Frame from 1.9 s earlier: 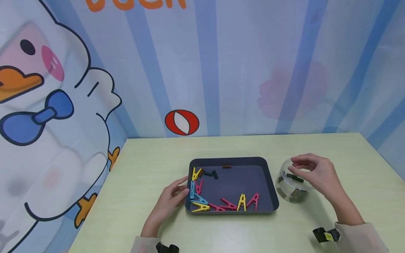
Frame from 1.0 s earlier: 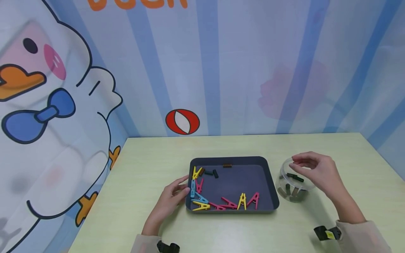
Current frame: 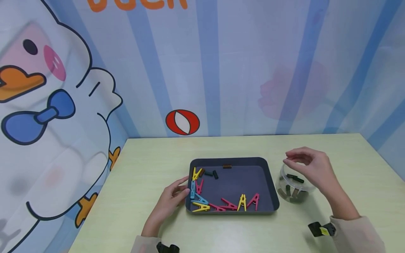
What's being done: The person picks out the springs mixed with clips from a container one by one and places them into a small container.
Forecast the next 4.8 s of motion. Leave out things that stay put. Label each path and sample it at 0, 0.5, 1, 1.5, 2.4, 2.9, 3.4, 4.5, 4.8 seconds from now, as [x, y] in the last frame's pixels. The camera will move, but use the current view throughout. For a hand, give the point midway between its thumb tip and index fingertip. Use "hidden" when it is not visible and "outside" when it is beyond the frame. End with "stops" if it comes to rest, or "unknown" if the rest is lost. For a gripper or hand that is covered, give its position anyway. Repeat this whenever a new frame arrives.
right hand: [278, 156] [271, 154] [263, 154] [255, 155] [244, 154] [240, 157] [235, 159] [227, 160] [225, 161]

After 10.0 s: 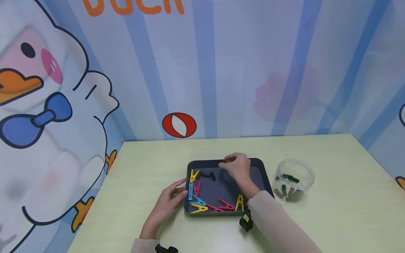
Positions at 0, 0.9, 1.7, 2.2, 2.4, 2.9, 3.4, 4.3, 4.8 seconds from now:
brown spring: [224, 162] [223, 160] [224, 158] [223, 157] [223, 158] [224, 159] [230, 159] [253, 157] [268, 158]
right hand: [220, 159] [219, 158] [220, 156] [219, 156] [219, 157] [220, 157] [226, 157] [249, 156] [262, 155]

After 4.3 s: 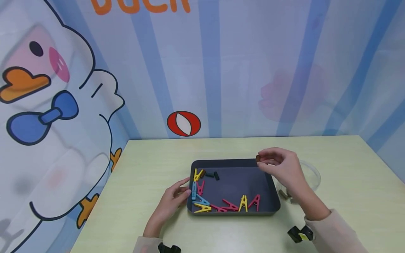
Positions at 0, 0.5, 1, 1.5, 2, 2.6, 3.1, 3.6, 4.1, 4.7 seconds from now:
brown spring: [258, 158] [273, 159] [287, 161] [293, 166] [292, 167] hidden hidden hidden hidden hidden
right hand: [253, 156] [267, 156] [279, 159] [286, 162] [285, 163] [285, 163] [286, 162] [285, 160] [282, 159] [266, 158]

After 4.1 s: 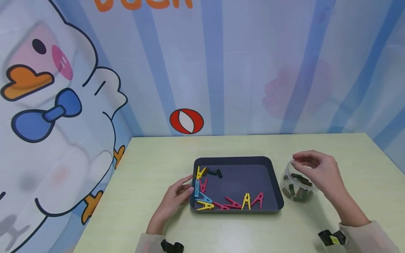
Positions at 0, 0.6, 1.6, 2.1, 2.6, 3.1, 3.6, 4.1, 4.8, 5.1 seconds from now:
right hand: [285, 157] [269, 157] [245, 157] [238, 159] [232, 160] [225, 161] [222, 161] [219, 163] [216, 168] [217, 168]

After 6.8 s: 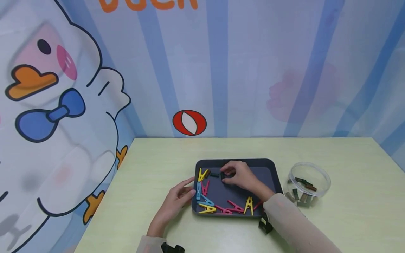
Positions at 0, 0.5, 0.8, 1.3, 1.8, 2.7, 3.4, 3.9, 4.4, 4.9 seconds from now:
dark green spring: [222, 176] [224, 174] [225, 173] [226, 170] [227, 169] [233, 163] [245, 158] [256, 157] [264, 157] [275, 156]
right hand: [220, 172] [221, 170] [221, 169] [223, 167] [224, 165] [228, 160] [240, 157] [250, 155] [257, 154] [267, 153]

